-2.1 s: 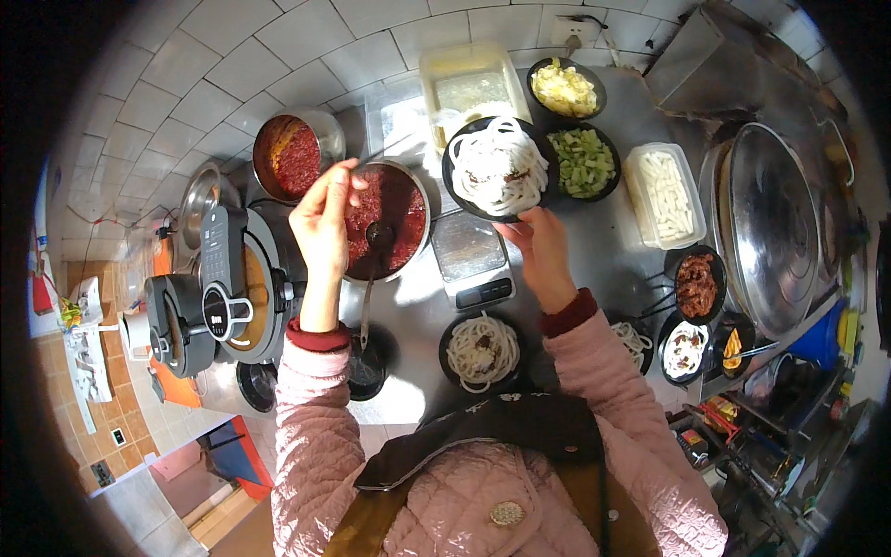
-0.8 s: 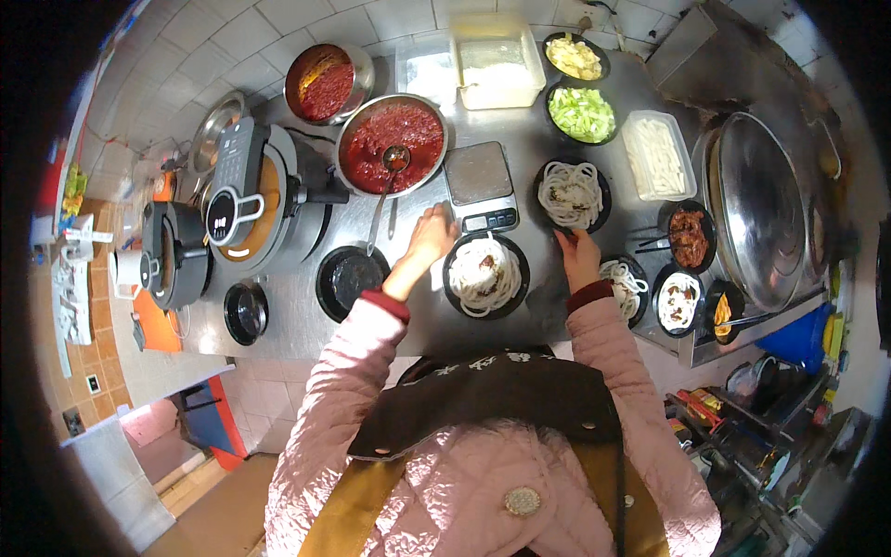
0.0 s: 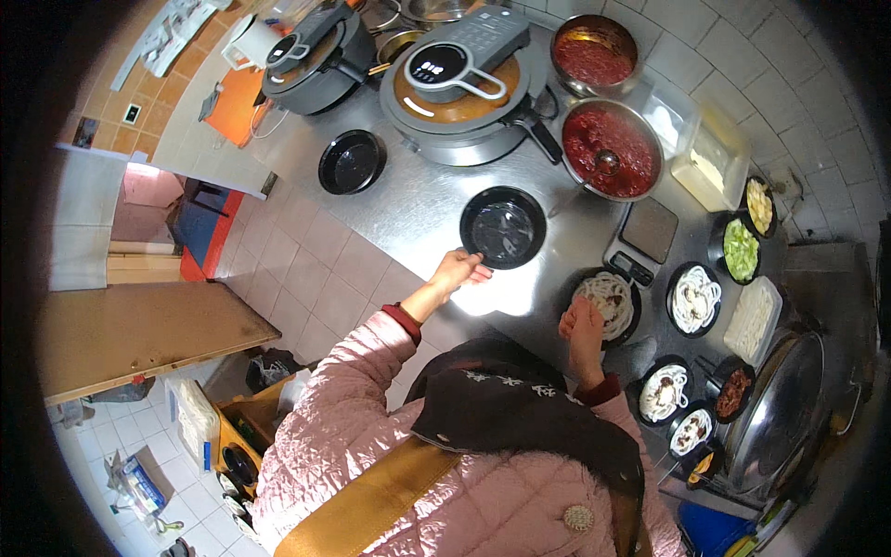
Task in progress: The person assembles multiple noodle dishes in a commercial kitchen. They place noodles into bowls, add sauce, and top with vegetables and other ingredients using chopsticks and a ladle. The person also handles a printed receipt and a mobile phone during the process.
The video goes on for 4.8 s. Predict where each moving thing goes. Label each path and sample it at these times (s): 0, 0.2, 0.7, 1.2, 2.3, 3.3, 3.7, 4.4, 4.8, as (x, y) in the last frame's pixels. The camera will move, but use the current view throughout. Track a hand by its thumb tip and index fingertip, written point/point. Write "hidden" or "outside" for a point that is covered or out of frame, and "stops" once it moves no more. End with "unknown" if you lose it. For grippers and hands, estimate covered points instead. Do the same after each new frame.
black plastic takeaway bowl: (503, 227) (501, 254) (521, 336) (501, 242) stops
left hand: (478, 253)/(484, 267) (472, 269)/(471, 280) (483, 332)/(489, 314) (461, 289)/(467, 290) (237, 195)/(235, 183) (248, 54)/(249, 47) (240, 40)/(247, 34) outside outside
right hand: (579, 295)/(580, 320) (574, 306)/(569, 326) (583, 398)/(567, 410) (478, 376)/(463, 371) (250, 186)/(247, 205) (267, 64)/(284, 61) (273, 47)/(272, 48) (242, 83)/(242, 82) (231, 79)/(229, 81)

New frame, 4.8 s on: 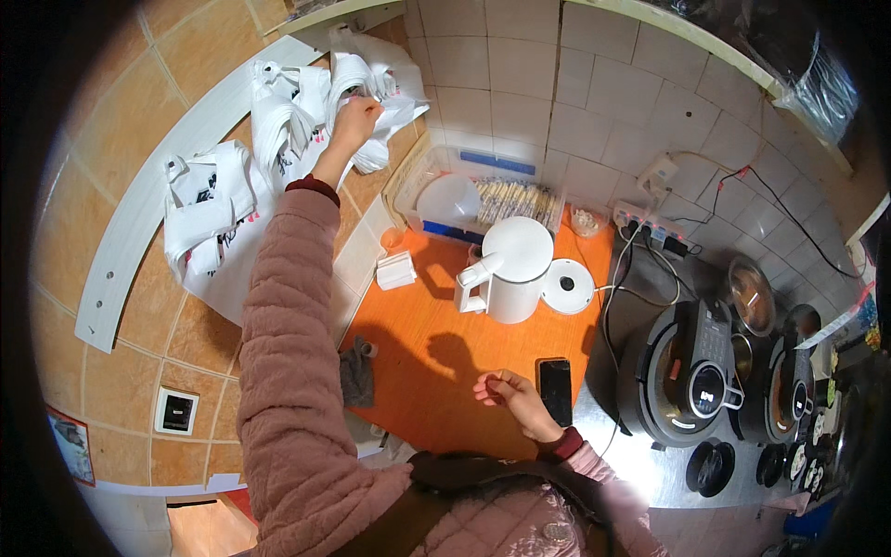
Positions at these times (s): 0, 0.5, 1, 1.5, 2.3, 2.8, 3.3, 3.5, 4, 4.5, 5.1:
white printed takeaway bag: (387, 109) (388, 104) (396, 106) (420, 193) (455, 424) (423, 436) (409, 439) (411, 442) (453, 430) stops
black smartphone: (554, 390) (554, 390) (554, 390) (554, 390) (554, 390) (555, 381) (563, 344) (563, 338) (564, 353) stops
left hand: (381, 109)/(377, 109) (395, 104)/(380, 108) (387, 103)/(392, 97) (432, 250)/(435, 239) (420, 390)/(424, 387) (372, 400)/(372, 410) (376, 420)/(378, 421) (382, 423)/(382, 433) (438, 397)/(445, 415) (421, 399)/(435, 401) (427, 399)/(438, 404)
right hand: (493, 381)/(481, 382) (492, 381)/(481, 383) (477, 344)/(470, 358) (428, 190)/(421, 193) (471, 422)/(480, 422) (539, 399)/(579, 386) (549, 359)/(581, 351) (549, 354)/(581, 346) (481, 427)/(486, 423) (644, 378)/(662, 377) (607, 391)/(612, 385)

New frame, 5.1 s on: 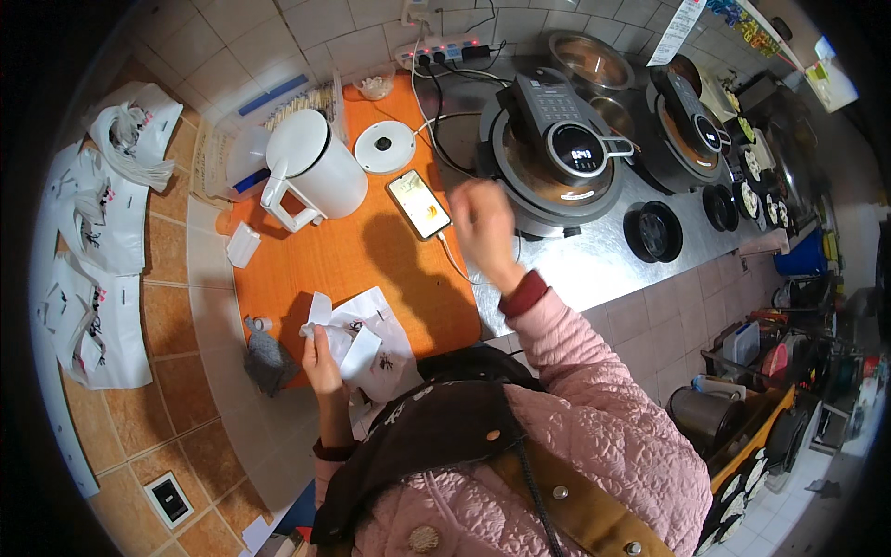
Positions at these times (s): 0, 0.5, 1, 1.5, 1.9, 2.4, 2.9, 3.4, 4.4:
white printed takeaway bag: (362, 343) (345, 335) (356, 326) (347, 328) (370, 324) (344, 334) (336, 329) (343, 315) (343, 307)
left hand: (314, 328)/(329, 325) (320, 304)/(341, 306) (334, 345)/(338, 341) (299, 345)/(311, 331) (336, 361)/(336, 354) (322, 330)/(319, 332) (292, 349)/(291, 329) (320, 336)/(312, 321) (292, 129)/(291, 138)
right hand: (459, 205)/(460, 197) (349, 326)/(360, 333) (377, 281)/(376, 294) (409, 298)/(404, 298) (435, 267)/(424, 274) (411, 307)/(400, 273) (418, 301)/(413, 278) (443, 314)/(416, 293) (421, 319)/(406, 305)

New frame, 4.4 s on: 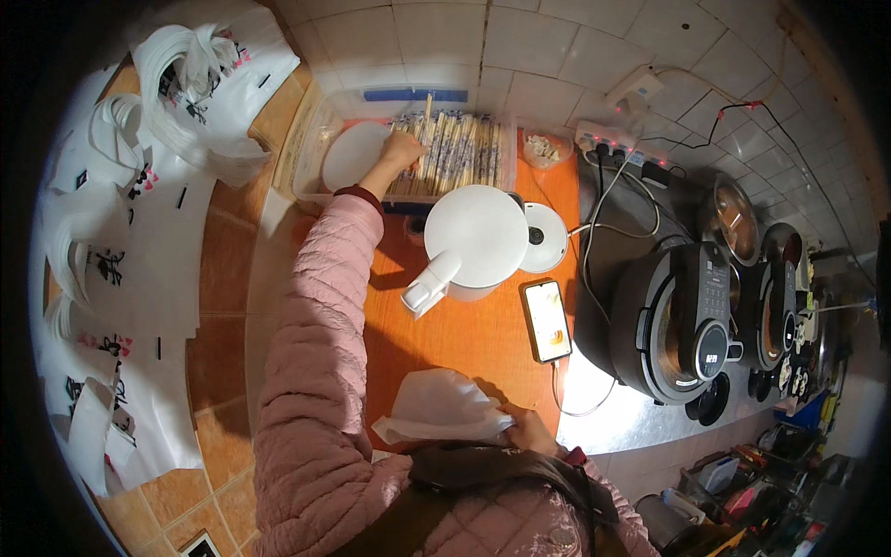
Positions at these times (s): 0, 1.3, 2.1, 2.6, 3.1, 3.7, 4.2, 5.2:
wrapped disposable chopsticks: (425, 128) (453, 141) (441, 351) (423, 339) (437, 377) stops
left hand: (424, 146)/(418, 156) (437, 159)/(427, 153) (418, 376)/(409, 367) (404, 365)/(395, 351) (547, 451)/(561, 439) (681, 499)/(698, 492) (693, 516)/(716, 514) (725, 505)/(719, 503)
right hand: (505, 430)/(494, 410) (483, 416)/(484, 406) (460, 369)/(465, 377) (483, 412)/(482, 404) (583, 450)/(574, 462) (702, 407)/(697, 419) (715, 433)/(716, 436) (715, 428)/(713, 430)

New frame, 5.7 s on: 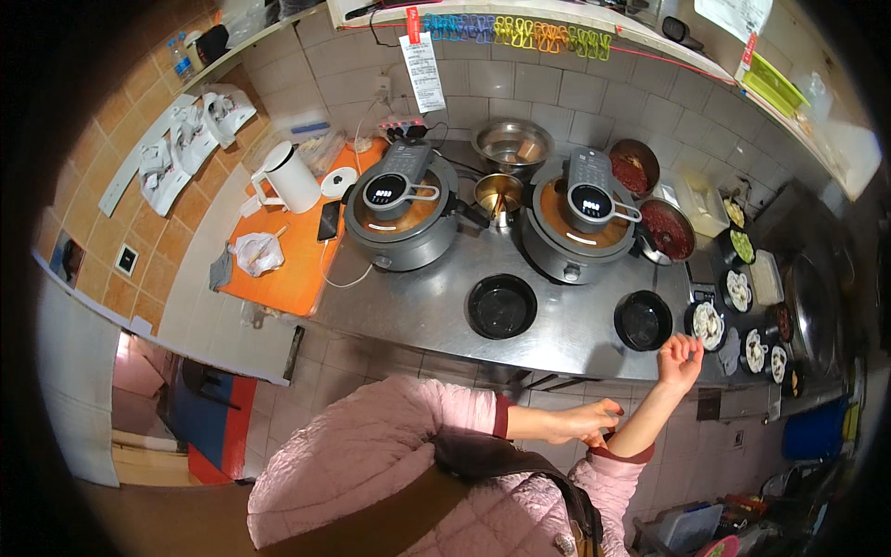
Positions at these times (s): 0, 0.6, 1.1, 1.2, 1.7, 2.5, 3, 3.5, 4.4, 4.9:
clear plastic bag of fried tofu strips: (816, 111) (816, 111) (816, 111) (816, 111) (791, 98) (822, 130) (803, 125) (788, 113) (791, 110) hidden
handful of fried tofu strips: hidden hidden hidden hidden hidden hidden hidden hidden (804, 94) (829, 189)
left hand: (614, 427)/(623, 423) (603, 429)/(609, 427) (648, 369)/(645, 372) (649, 343)/(648, 343) (665, 337)/(660, 339) (820, 149)/(829, 136) (804, 150)/(811, 149) (775, 198)/(785, 190) (725, 219)/(730, 209) (693, 257)/(691, 254)
right hand: (700, 340)/(693, 352) (566, 260)/(568, 288) (725, 228)/(728, 242) (790, 187)/(790, 196) (796, 89)/(797, 92) (819, 147)/(823, 155) (810, 118)/(807, 115) (783, 110)/(779, 103) (799, 83)/(797, 86) (831, 184)/(822, 178)

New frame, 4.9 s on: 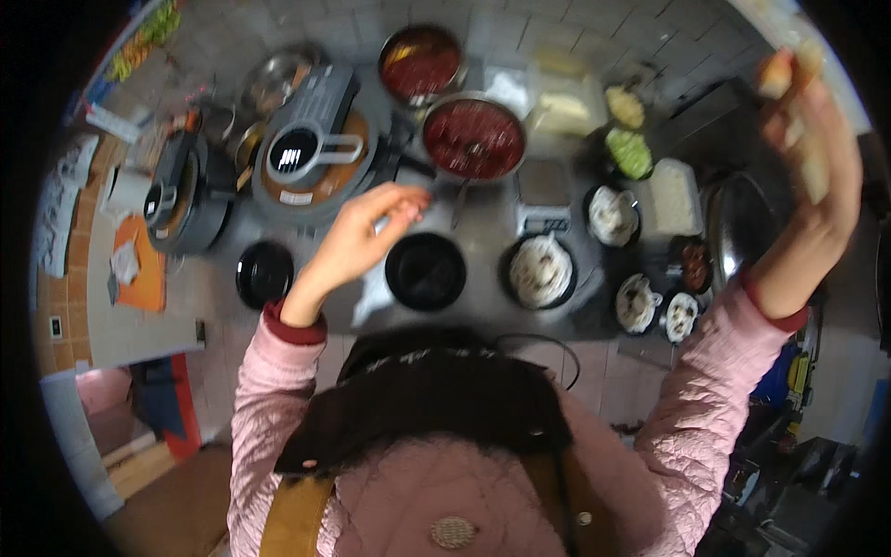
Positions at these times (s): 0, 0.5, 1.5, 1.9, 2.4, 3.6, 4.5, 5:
handful of fried tofu strips: (789, 91) (435, 270) (426, 265) (428, 266) (418, 266) (418, 266) (427, 262) (415, 264)
left hand: (409, 213)/(416, 205) (375, 280)/(385, 281) (416, 267)/(418, 256) (417, 261)/(415, 252) (379, 278)/(380, 271) (381, 323)/(381, 318) (420, 284)/(417, 277) (379, 313)/(375, 302)
right hand: (796, 78)/(770, 58) (438, 253)/(434, 261) (469, 283)/(474, 289) (461, 287)/(466, 290) (478, 283)/(476, 287) (509, 249)/(474, 252) (465, 291)/(455, 291) (420, 299)/(422, 290)

